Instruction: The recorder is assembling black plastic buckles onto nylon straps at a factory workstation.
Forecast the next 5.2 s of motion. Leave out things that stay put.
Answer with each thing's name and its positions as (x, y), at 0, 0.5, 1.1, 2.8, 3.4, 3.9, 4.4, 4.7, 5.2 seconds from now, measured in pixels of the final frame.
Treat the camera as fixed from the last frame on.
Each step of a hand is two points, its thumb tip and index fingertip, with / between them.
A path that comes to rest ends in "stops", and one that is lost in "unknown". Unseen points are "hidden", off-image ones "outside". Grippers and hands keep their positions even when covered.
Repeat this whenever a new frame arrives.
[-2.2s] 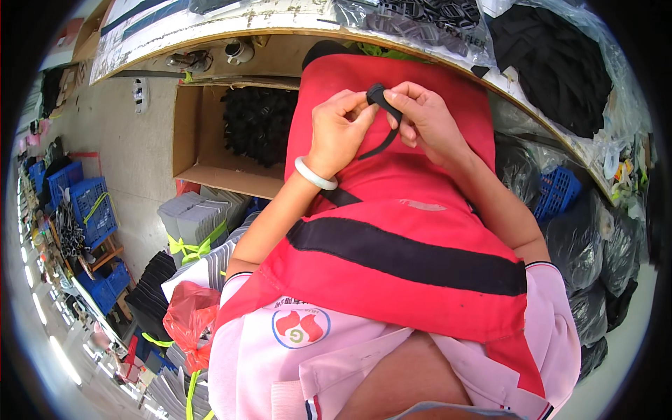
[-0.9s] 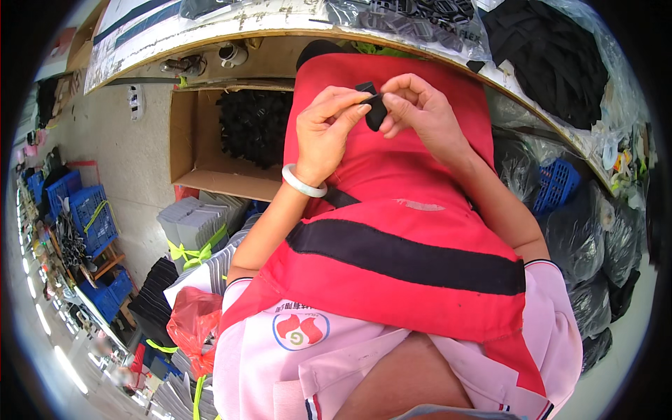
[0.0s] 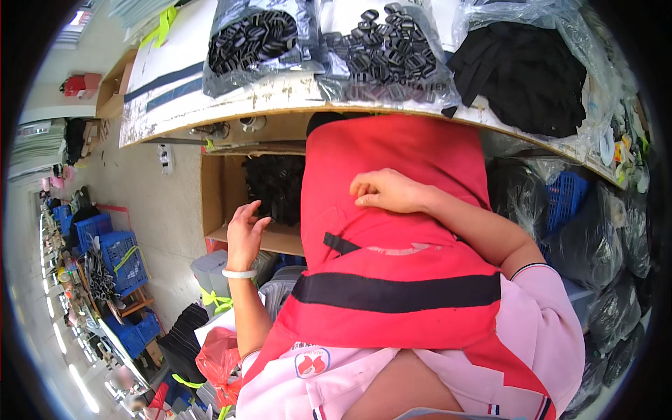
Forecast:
handful of black plastic buckles: hidden hidden hidden (370, 196) (377, 189) (390, 183) (388, 170) (386, 162) (377, 159)
black plastic buckle: hidden hidden hidden hidden (396, 170) (398, 150) (412, 164) (412, 155) (402, 146)
black nylon strap: hidden hidden hidden hidden hidden hidden hidden (529, 65) (434, 183)
left hand: (270, 218)/(264, 200) (402, 25)/(385, 1) (402, 20)/(393, 23) (365, 166)/(378, 170) (384, 168)/(394, 170) (400, 162)/(405, 159) (409, 171)/(409, 170) (408, 164)/(407, 162) (398, 159)/(398, 153)
right hand: (360, 202)/(358, 193) (373, 177)/(371, 175) (371, 173)/(368, 171) (416, 186)/(411, 179) (401, 166)/(395, 160) (407, 149)/(407, 144) (484, 99)/(482, 90) (518, 73)/(524, 65) (416, 152)/(417, 161)

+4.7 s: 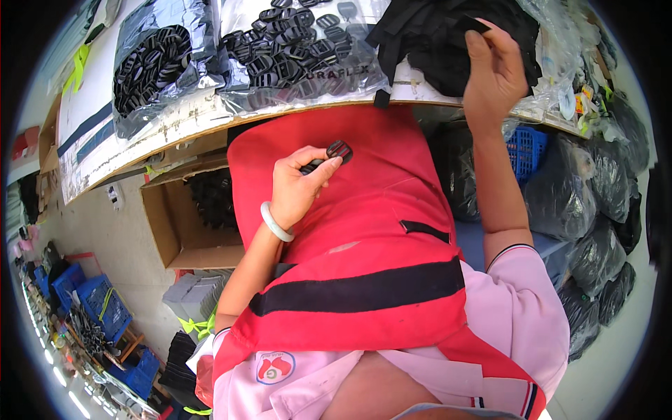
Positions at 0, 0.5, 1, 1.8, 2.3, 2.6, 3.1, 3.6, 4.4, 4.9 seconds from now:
handful of black plastic buckles: (311, 166) (299, 166) (302, 180) (284, 174) (277, 205) (275, 215) (198, 255) (279, 202) (286, 198) (303, 207)
black plastic buckle: (339, 151) (325, 145) (323, 155) (311, 152) (318, 184) (318, 196) hidden hidden hidden hidden
black nylon strap: (470, 25) (367, 181) (350, 169) (319, 161) (315, 179) (313, 189) hidden hidden hidden hidden
black plastic buckle: hidden hidden hidden hidden hidden hidden hidden hidden (293, 178) (321, 181)
left hand: (336, 163)/(335, 161) (323, 161)/(321, 154) (318, 166)/(313, 155) (302, 155)/(304, 148) (308, 194)/(310, 184) (308, 204)/(311, 195) (190, 236)/(194, 225) (269, 177)/(278, 163) (288, 174)/(298, 171) (309, 179)/(318, 183)
right hand: (457, 36)/(464, 26) (340, 151)/(344, 159) (328, 144)/(322, 135) (324, 165)/(334, 173) (322, 163)/(324, 166) (317, 168)/(320, 165) (286, 195)/(283, 187) (293, 181)/(296, 185) (406, 93)/(399, 84) (428, 56)/(430, 48)

